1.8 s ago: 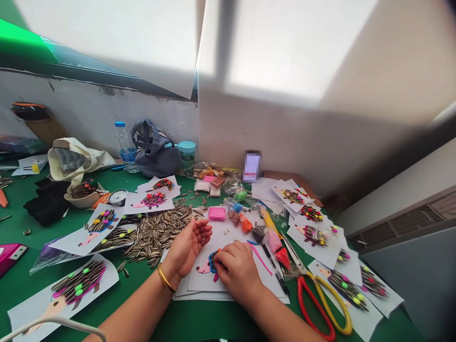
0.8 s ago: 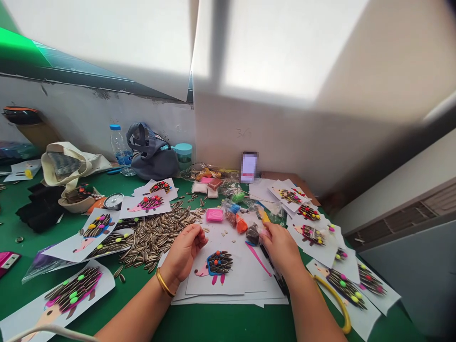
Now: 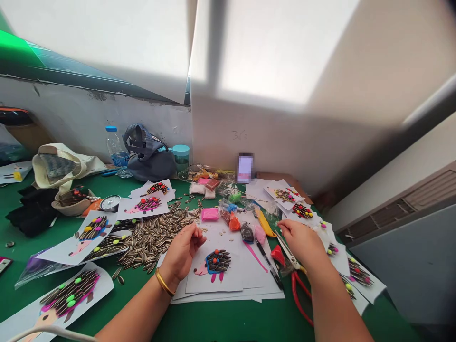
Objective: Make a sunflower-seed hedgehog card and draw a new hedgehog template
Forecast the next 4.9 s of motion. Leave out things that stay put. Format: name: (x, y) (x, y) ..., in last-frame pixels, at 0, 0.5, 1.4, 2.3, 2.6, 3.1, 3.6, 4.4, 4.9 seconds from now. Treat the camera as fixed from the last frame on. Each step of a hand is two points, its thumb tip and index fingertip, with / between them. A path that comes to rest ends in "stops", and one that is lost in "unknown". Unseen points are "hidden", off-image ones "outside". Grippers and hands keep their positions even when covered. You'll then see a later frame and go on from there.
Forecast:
red clay in plastic bag: (278, 255) (276, 247) (228, 233) (228, 248) (229, 245) (230, 244) (233, 242) (236, 231) (247, 217)
left hand: (197, 223)/(197, 236) (198, 224)/(198, 236) (221, 245)/(217, 241) (220, 248)/(224, 245) (220, 249)/(223, 245) (218, 246)/(220, 247) (215, 242)/(221, 236) (212, 237)/(212, 234) (214, 236)/(214, 230)
right hand: (284, 227)/(278, 229) (274, 249)/(270, 244) (228, 232)/(224, 223) (226, 238)/(225, 242) (225, 241)/(226, 244) (227, 238)/(227, 241) (229, 237)/(232, 240) (235, 233)/(236, 226) (249, 222)/(250, 210)

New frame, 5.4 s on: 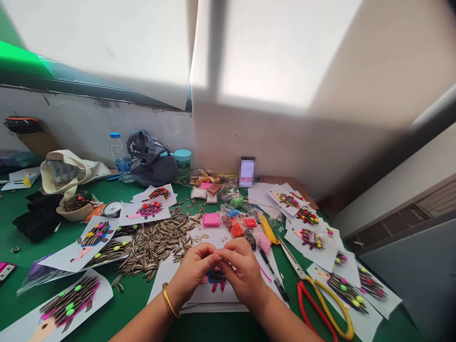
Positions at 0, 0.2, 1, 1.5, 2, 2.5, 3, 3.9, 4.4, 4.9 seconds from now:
small red clay piece: (218, 255) (223, 254) (220, 253) hidden hidden hidden hidden (224, 235) (233, 250) (230, 264)
left hand: (221, 255)/(219, 261) (224, 255)/(225, 264) (220, 252)/(226, 263) (198, 233)/(227, 232) (192, 232)/(225, 230) (193, 233)/(227, 233) (192, 234)/(227, 233) (190, 233)/(225, 233) (192, 231)/(215, 232) (194, 228)/(208, 231)
right hand: (220, 260)/(213, 253) (225, 257)/(218, 253) (226, 255)/(220, 250) (212, 269)/(216, 235) (212, 274)/(213, 239) (212, 272)/(215, 237) (214, 274)/(211, 244) (229, 250)/(223, 234) (236, 252)/(233, 250) (231, 264)/(231, 265)

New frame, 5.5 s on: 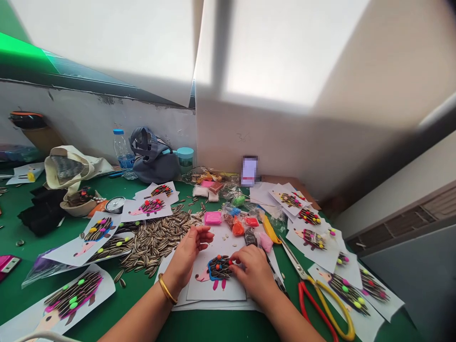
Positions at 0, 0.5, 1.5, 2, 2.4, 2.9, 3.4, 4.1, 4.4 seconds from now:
blue clay in plastic bag: (235, 212) (235, 212) (235, 212) (235, 212) (233, 212) (232, 218) (231, 240) (235, 246) (233, 247)
left hand: (195, 225)/(210, 229) (198, 228)/(211, 231) (199, 228)/(212, 232) (200, 230)/(213, 234) (200, 230)/(213, 234) (207, 233)/(209, 228) (212, 239)/(217, 238) (221, 243)/(218, 239) (220, 242)/(217, 246)
right hand: (232, 265)/(232, 261) (232, 265)/(230, 263) (232, 262)/(230, 264) (233, 259)/(228, 261) (240, 209)/(242, 211) (236, 218)/(235, 215) (235, 242)/(229, 233) (234, 250)/(231, 243) (227, 258)/(228, 242)

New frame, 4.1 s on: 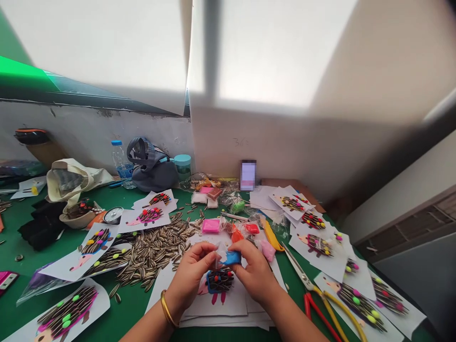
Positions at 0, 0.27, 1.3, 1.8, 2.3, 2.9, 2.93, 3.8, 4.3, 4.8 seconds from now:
blue clay in plastic bag: (232, 257) (230, 258) (229, 253) (227, 254) (222, 258) (227, 256) (227, 255) (224, 243) (219, 248) (219, 248)
small blue clay piece: hidden hidden hidden hidden hidden hidden hidden (208, 248) (216, 261) (218, 261)
left hand: (218, 253)/(216, 248) (217, 252)/(215, 256) (213, 255)/(217, 249) (215, 255)/(223, 253) (218, 261)/(222, 266) (215, 260)/(219, 259) (216, 260)/(219, 259) (215, 252)/(210, 249) (222, 263)/(219, 268) (221, 259)/(223, 268)
right hand: (232, 261)/(229, 253) (225, 269)/(226, 252) (230, 257)/(225, 244) (229, 260)/(223, 245) (227, 265)/(217, 249) (229, 260)/(223, 244) (229, 260)/(224, 243) (233, 249)/(225, 240) (224, 264)/(215, 258) (223, 264)/(218, 263)

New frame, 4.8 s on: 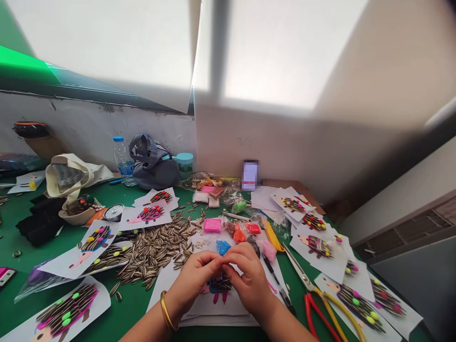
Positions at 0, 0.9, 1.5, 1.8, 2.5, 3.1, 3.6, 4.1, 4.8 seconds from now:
small blue clay piece: (222, 260) hidden hidden (230, 246) (234, 255) (237, 263) (232, 266) (231, 266) (222, 272)
left hand: (225, 259)/(226, 268) (191, 236)/(226, 236) (192, 235)/(226, 236) (193, 235)/(225, 237) (197, 237)/(228, 239) (187, 230)/(205, 229) (192, 234)/(206, 235) (195, 235)/(207, 237) (196, 235)/(207, 239)
right hand: (226, 264)/(221, 263) (222, 270)/(218, 246) (222, 271)/(217, 248) (224, 266)/(216, 249) (228, 264)/(217, 260) (243, 266)/(237, 264) (237, 265)/(230, 266) (235, 266)/(230, 268) (229, 272)/(222, 272)

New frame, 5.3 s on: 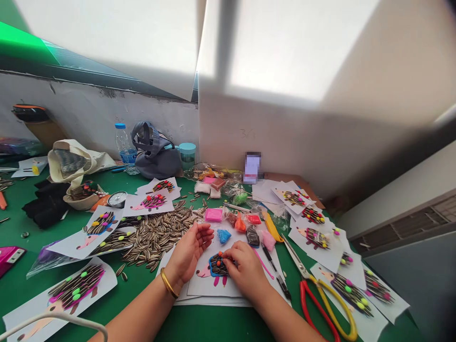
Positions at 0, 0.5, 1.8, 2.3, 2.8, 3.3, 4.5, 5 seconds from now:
blue clay in plastic bag: (224, 235) (224, 235) (223, 235) (226, 239) (226, 248) (228, 250) (233, 237) (236, 233)
left hand: (198, 223)/(208, 227) (197, 223)/(208, 227) (197, 222)/(207, 226) (213, 236)/(214, 234) (225, 250)/(226, 247) (221, 249)/(224, 243) (215, 238)/(215, 235) (214, 235)/(214, 232)
right hand: (228, 259)/(222, 258) (228, 259)/(223, 259) (223, 241)/(224, 234) (230, 243)/(224, 233) (233, 253)/(224, 247) (233, 253)/(226, 247) (239, 238)/(233, 228) (240, 236)/(235, 226)

